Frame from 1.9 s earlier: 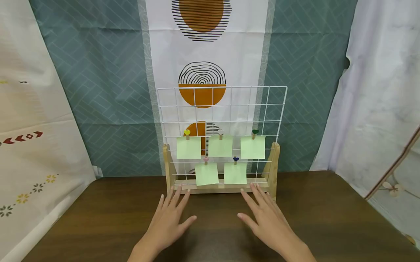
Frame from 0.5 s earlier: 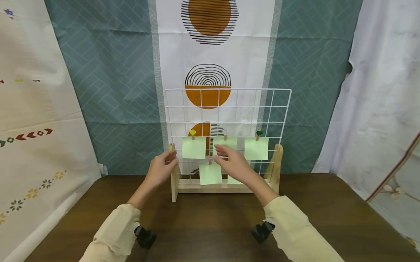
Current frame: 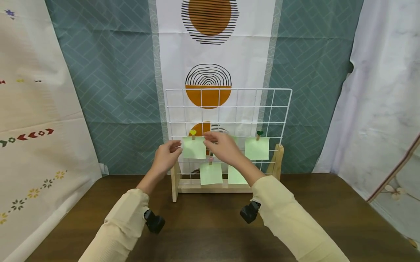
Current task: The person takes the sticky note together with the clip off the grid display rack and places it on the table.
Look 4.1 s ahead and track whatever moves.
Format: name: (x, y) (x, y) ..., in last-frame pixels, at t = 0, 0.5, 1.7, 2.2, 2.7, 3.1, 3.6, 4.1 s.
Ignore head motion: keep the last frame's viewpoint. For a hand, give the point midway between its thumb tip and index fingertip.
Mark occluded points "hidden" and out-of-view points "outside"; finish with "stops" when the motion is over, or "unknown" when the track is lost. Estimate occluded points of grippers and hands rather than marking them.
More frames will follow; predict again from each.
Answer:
right hand: (201, 138) (196, 131) (188, 131) (189, 131) (188, 131) (190, 131) (191, 129) (192, 127)

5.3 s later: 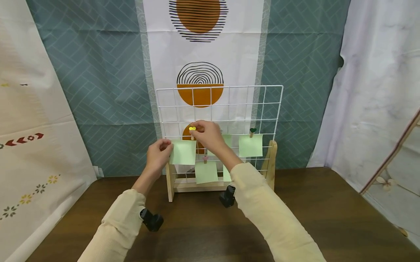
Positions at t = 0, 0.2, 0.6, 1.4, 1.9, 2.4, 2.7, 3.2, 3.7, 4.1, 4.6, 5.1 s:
light green sticky note: (183, 153) (184, 155) (185, 160) (178, 177) (174, 188) (171, 199) (168, 204) (166, 210) (164, 212) (161, 213) (158, 215) (157, 218)
wooden clip with yellow heart: (192, 132) (196, 135) (205, 141) (224, 155) (239, 163) (252, 170) (259, 175) (269, 185) (277, 195) (282, 199) stops
left hand: (169, 144) (170, 147) (170, 152) (162, 168) (157, 178) (154, 188) (152, 193) (150, 199) (149, 202) (146, 204) (144, 207) (144, 208)
right hand: (188, 129) (191, 132) (201, 138) (220, 152) (234, 160) (248, 168) (255, 172) (264, 183) (272, 193) (277, 197) stops

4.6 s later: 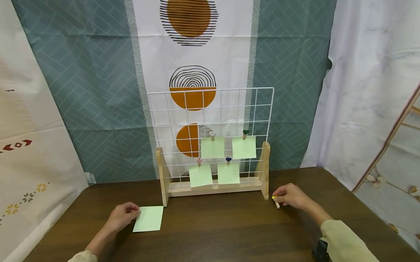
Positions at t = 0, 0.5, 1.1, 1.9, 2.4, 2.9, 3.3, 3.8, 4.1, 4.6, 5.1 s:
left hand: (137, 212) (137, 214) (137, 213) (141, 199) (153, 193) (167, 182) (183, 176) (191, 161) (194, 153) (198, 148) (202, 146)
right hand: (272, 200) (273, 200) (274, 196) (268, 188) (262, 181) (249, 168) (238, 158) (226, 141) (218, 135) (214, 132) (211, 131)

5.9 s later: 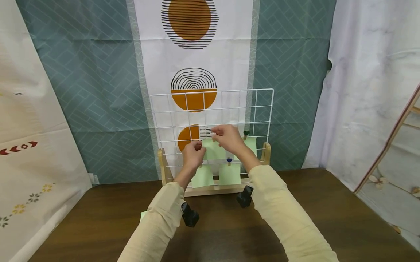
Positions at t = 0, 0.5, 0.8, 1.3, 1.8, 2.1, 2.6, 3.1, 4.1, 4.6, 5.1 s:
light green sticky note: (214, 149) (214, 149) (214, 149) (214, 149) (214, 150) (214, 150) (214, 150) (214, 150) (206, 159) (197, 165) (194, 176)
wooden clip with white heart: (214, 136) (214, 136) (214, 136) (214, 135) (214, 135) (214, 133) (214, 132) (216, 133) (219, 140) (221, 147) (230, 156)
left hand: (202, 146) (202, 146) (202, 146) (202, 146) (202, 146) (202, 146) (202, 147) (201, 148) (192, 157) (183, 164) (180, 175)
right hand: (210, 133) (209, 133) (209, 133) (209, 132) (210, 130) (210, 128) (211, 127) (213, 128) (216, 134) (219, 145) (226, 154)

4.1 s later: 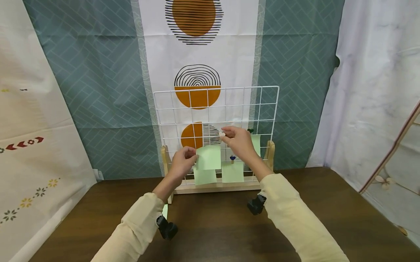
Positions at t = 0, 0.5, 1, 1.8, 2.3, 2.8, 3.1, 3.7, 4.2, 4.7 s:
light green sticky note: (209, 157) (201, 163) (197, 173) (191, 191) (188, 201) (186, 206) (185, 208) (185, 211) (183, 213) (182, 213)
wooden clip with white heart: (222, 138) (225, 145) (233, 154) (248, 170) (258, 178) (269, 183) (276, 188) (285, 192) (288, 198) (288, 201)
left hand: (196, 155) (187, 162) (183, 173) (177, 189) (175, 198) (173, 205) (172, 207) (173, 209) (171, 210) (169, 210)
right hand: (219, 132) (222, 143) (230, 152) (245, 167) (255, 177) (265, 182) (273, 186) (283, 191) (285, 196) (285, 199)

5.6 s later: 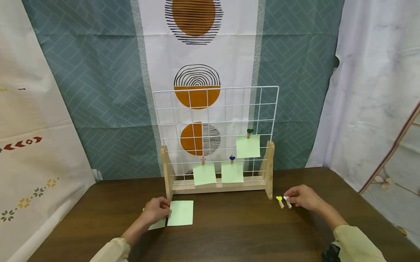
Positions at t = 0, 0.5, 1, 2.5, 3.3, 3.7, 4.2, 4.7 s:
left hand: (168, 210) (167, 211) (164, 208) (198, 185) (219, 171) (227, 164) (231, 151) (233, 146)
right hand: (285, 200) (285, 199) (286, 196) (272, 161) (263, 148) (259, 143) (253, 133) (250, 128)

